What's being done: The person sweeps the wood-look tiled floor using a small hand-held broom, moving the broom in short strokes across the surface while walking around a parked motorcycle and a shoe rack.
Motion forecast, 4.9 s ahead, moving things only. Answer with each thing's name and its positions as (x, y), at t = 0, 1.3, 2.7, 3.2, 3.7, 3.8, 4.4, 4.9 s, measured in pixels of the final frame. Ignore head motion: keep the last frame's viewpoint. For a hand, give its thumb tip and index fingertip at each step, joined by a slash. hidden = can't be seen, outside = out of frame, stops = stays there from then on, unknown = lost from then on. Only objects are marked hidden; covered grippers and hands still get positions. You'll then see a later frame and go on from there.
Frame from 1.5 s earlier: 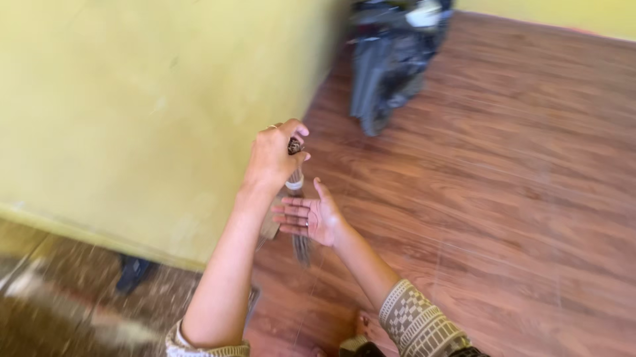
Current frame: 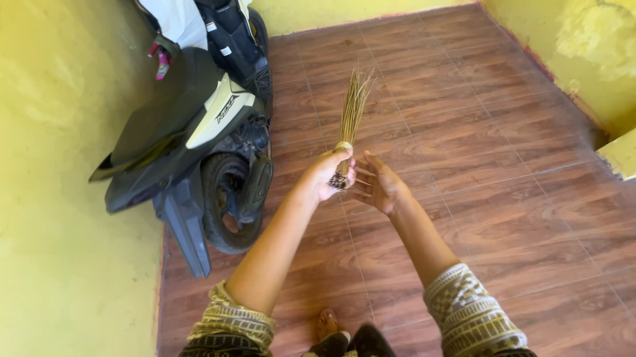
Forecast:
small stick broom: (349, 131) (318, 11) outside outside (320, 15) (334, 13) (349, 16) (348, 22)
left hand: (352, 150)/(350, 154) (318, 17)/(322, 21) outside/(317, 9) outside outside/(305, 9) outside/(306, 6) outside/(320, 1) outside
right hand: (367, 152)/(354, 163) (321, 19)/(315, 33) outside outside (323, 24)/(323, 27) (330, 21)/(330, 25) (341, 24)/(343, 27) (346, 34)/(346, 36)

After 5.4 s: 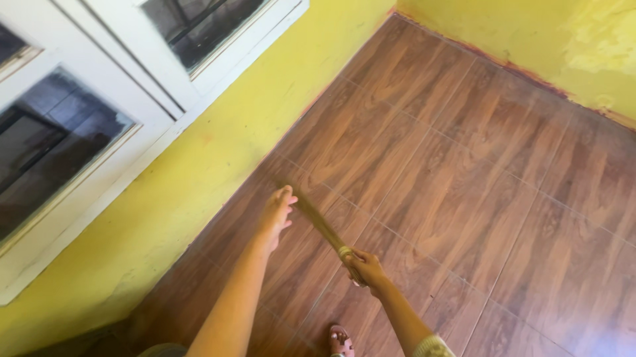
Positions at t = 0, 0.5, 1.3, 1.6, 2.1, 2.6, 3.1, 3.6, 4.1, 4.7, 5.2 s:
small stick broom: (323, 227) (374, 177) (368, 170) (319, 155) (310, 188) (340, 193) (390, 208) (427, 264) (316, 151) (313, 134) (377, 115)
left hand: (287, 186)/(289, 189) (295, 163)/(295, 160) (287, 131)/(288, 131) (288, 126)/(289, 129) (302, 140)/(304, 141) (327, 141)/(328, 142) (336, 149)/(337, 150) (349, 143)/(353, 142) (328, 168)/(323, 173) (317, 164)/(309, 156) (362, 144)/(362, 140)
right hand: (349, 258)/(347, 253) (366, 214)/(364, 217) (356, 196)/(348, 203) (318, 186)/(319, 187) (327, 223)/(333, 220) (350, 236)/(352, 234) (382, 252)/(387, 248) (395, 280)/(403, 293) (327, 180)/(319, 185) (326, 158)/(329, 164) (360, 133)/(358, 140)

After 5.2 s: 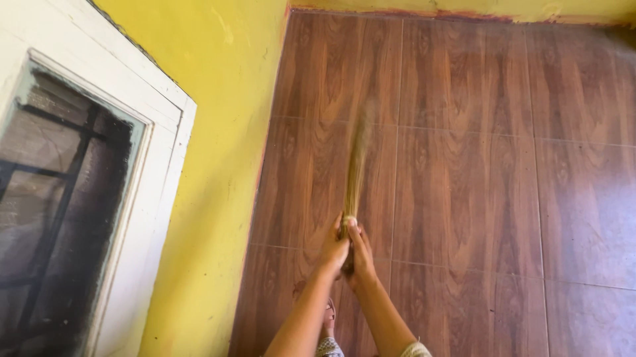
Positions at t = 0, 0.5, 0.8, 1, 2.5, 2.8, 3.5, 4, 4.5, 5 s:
small stick broom: (354, 184) (347, 176) (325, 163) (319, 168) (375, 175) (294, 186) (349, 170) (337, 132) (329, 127) (362, 80)
left hand: (355, 228)/(350, 217) (330, 204)/(332, 197) (336, 190)/(341, 190) (325, 194)/(329, 198) (345, 212)/(346, 199) (331, 222)/(320, 212) (338, 204)/(344, 200) (335, 171)/(334, 165) (355, 173)/(353, 168) (371, 131)/(370, 121)
right hand: (349, 227)/(347, 225) (333, 201)/(334, 210) (338, 182)/(336, 187) (326, 191)/(311, 203) (343, 206)/(356, 202) (324, 214)/(320, 218) (336, 199)/(338, 199) (336, 163)/(332, 171) (355, 152)/(351, 160) (370, 112)/(365, 118)

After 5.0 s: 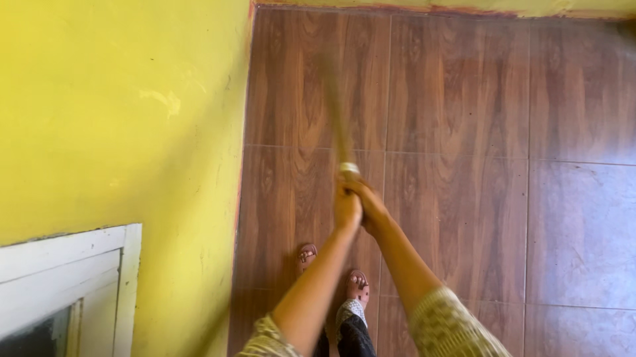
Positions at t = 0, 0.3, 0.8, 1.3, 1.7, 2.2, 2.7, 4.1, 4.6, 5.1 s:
small stick broom: (340, 132) (358, 131) (306, 107) (281, 89) (377, 74) (398, 63) (291, 45) (287, 46) (360, 13) (421, 50)
left hand: (353, 187)/(351, 172) (334, 158)/(344, 160) (317, 142)/(313, 137) (311, 119)/(307, 112) (343, 110)/(350, 104) (348, 94)/(360, 92) (296, 77)/(300, 75) (287, 84)/(292, 87) (344, 74)/(346, 60) (403, 115)/(406, 101)
right hand: (350, 180)/(345, 180) (333, 151)/(329, 159) (316, 141)/(312, 150) (309, 115)/(307, 128) (349, 106)/(355, 115) (357, 92)/(355, 110) (303, 75)/(301, 91) (297, 75)/(292, 87) (347, 50)/(340, 62) (403, 94)/(401, 95)

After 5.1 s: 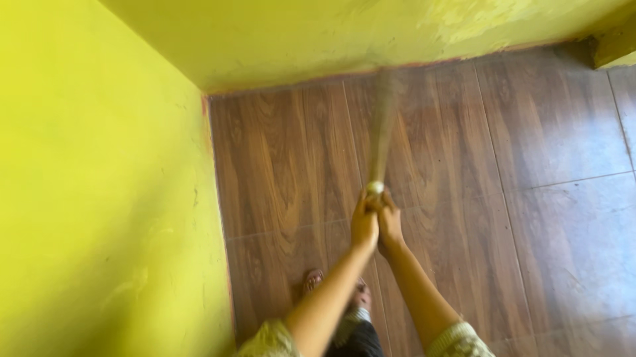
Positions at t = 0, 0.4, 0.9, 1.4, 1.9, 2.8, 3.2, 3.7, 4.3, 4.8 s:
small stick broom: (380, 151) (410, 170) (395, 141) (401, 164) (374, 201) (455, 226) (428, 249) (435, 267) (440, 274) (521, 274)
left hand: (376, 212)/(377, 195) (391, 202)/(401, 195) (407, 175)/(405, 166) (435, 205)/(426, 192) (414, 239)/(410, 226) (438, 275)/(440, 263) (461, 289)/(451, 276) (485, 314)/(473, 295) (483, 324)/(478, 313) (537, 332)/(538, 320)
right hand: (372, 202)/(370, 196) (395, 200)/(392, 200) (413, 172)/(404, 171) (444, 202)/(432, 195) (422, 238)/(413, 228) (447, 272)/(443, 267) (463, 293)/(450, 289) (487, 318)/(471, 308) (492, 335)/(473, 324) (548, 344)/(530, 330)

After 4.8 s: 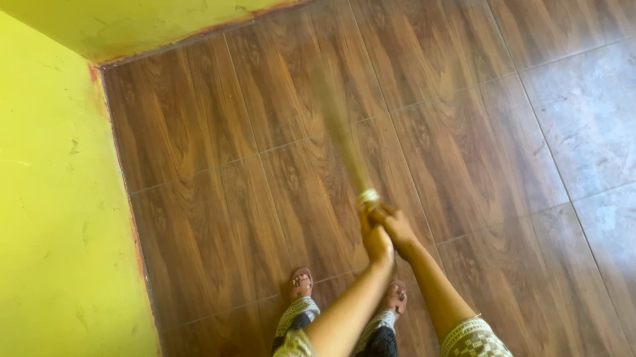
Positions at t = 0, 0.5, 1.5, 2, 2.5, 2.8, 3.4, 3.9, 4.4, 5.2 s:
small stick broom: (352, 157) (435, 161) (424, 211) (364, 249) (392, 256) (521, 229) (510, 241) (498, 270) (482, 291) (624, 240)
left hand: (375, 209)/(383, 202) (426, 208)/(425, 196) (403, 253)/(407, 247) (397, 279)/(394, 270) (440, 293)/(432, 280) (474, 274)/(477, 266) (469, 272)/(479, 270) (477, 310)/(485, 301) (518, 322)/(507, 308) (590, 276)/(597, 271)
right hand: (373, 213)/(369, 209) (435, 212)/(432, 213) (410, 250)/(416, 262) (397, 282)/(385, 290) (442, 302)/(431, 288) (498, 274)/(503, 266) (490, 285)/(491, 276) (492, 309)/(502, 316) (527, 329)/(507, 328) (613, 279)/(613, 268)

